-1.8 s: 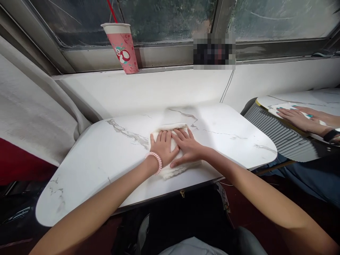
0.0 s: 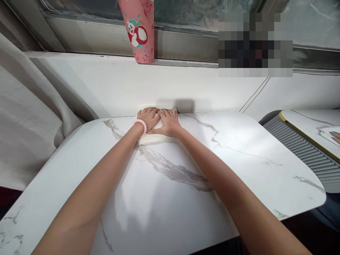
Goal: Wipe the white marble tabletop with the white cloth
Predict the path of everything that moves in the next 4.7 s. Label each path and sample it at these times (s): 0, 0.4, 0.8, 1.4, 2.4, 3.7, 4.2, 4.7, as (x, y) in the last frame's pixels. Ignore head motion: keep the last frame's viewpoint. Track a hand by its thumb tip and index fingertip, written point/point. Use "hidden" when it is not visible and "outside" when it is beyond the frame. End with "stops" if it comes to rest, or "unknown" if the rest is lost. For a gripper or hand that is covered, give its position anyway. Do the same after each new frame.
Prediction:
white folded cloth: (158, 126) (158, 125) (159, 131) (138, 185) (117, 142) (71, 201) outside (127, 144)
left hand: (159, 115)/(159, 111) (159, 115)/(159, 111) (159, 120)/(159, 114) (136, 171)/(142, 152) (119, 135)/(126, 126) (62, 185)/(68, 165) unknown
right hand: (148, 131)/(157, 112) (149, 131)/(157, 112) (148, 137)/(158, 117) (113, 218)/(138, 161) (93, 157)/(120, 130) (29, 250)/(59, 175) outside/(59, 223) (114, 160)/(126, 130)

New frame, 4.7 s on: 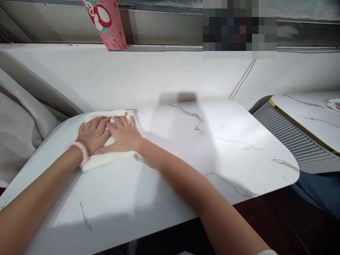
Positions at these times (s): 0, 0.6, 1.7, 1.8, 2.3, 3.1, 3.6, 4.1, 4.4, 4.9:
white folded cloth: (109, 138) (132, 145) (175, 131) (175, 125) (177, 115) (223, 164) (223, 130) (218, 111) (219, 109) (238, 126)
left hand: (108, 130)/(110, 120) (132, 135)/(131, 123) (177, 125)/(177, 117) (177, 119)/(177, 112) (177, 106)/(177, 101) (238, 163)/(217, 141) (227, 126)/(220, 114) (224, 105)/(218, 98) (224, 104)/(218, 98) (245, 125)/(234, 113)
right hand: (93, 153)/(106, 124) (121, 161)/(127, 130) (169, 140)/(170, 120) (170, 132)/(171, 114) (176, 112)/(171, 104) (227, 160)/(220, 149) (226, 118)/(220, 115) (220, 101)/(216, 98) (221, 102)/(217, 96) (241, 120)/(233, 111)

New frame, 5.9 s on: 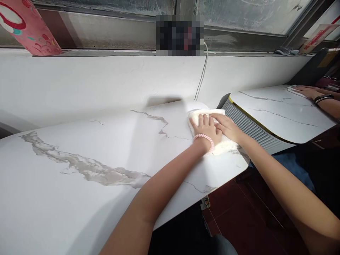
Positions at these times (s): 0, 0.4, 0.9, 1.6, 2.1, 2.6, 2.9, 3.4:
white folded cloth: (212, 131) (194, 113) (190, 109) (211, 133) (204, 158) (182, 134) (172, 120) (162, 116)
left hand: (217, 128)/(211, 117) (197, 108)/(193, 103) (194, 104)/(190, 99) (215, 131)/(207, 119) (208, 156)/(201, 138) (184, 130)/(182, 120) (174, 116)/(173, 108) (164, 112)/(162, 105)
right hand: (214, 123)/(208, 117) (195, 107)/(191, 102) (192, 103)/(188, 97) (212, 126)/(206, 119) (204, 149)/(197, 137) (181, 126)/(178, 119) (172, 113)/(169, 109) (162, 109)/(159, 104)

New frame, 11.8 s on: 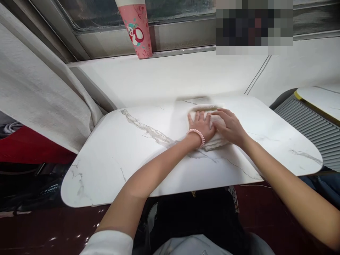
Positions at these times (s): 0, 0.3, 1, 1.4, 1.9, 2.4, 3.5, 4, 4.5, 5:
white folded cloth: (209, 127) (205, 117) (196, 126) (198, 170) (171, 130) (166, 112) (129, 174) (133, 127) (126, 117) (111, 135)
left hand: (215, 124)/(209, 114) (207, 115)/(203, 106) (198, 122)/(195, 113) (198, 166)/(193, 146) (168, 124)/(169, 116) (164, 108)/(165, 102) (123, 168)/(128, 153) (132, 125)/(136, 117) (123, 115)/(127, 108) (106, 132)/(109, 124)

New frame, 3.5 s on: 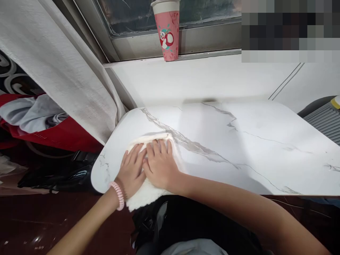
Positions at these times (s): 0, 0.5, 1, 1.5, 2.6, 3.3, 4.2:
white folded cloth: (150, 169) (152, 125) (145, 114) (132, 130) (153, 127) (176, 136) (198, 139)
left hand: (144, 163)/(148, 148) (152, 122)/(155, 115) (143, 112)/(146, 106) (128, 127)/(130, 119) (152, 125)/(151, 118) (175, 132)/(173, 123) (199, 137)/(196, 125)
right hand: (144, 159)/(148, 144) (151, 117)/(155, 114) (142, 107)/(146, 105) (123, 123)/(130, 118) (151, 121)/(150, 117) (176, 127)/(173, 123) (199, 131)/(194, 125)

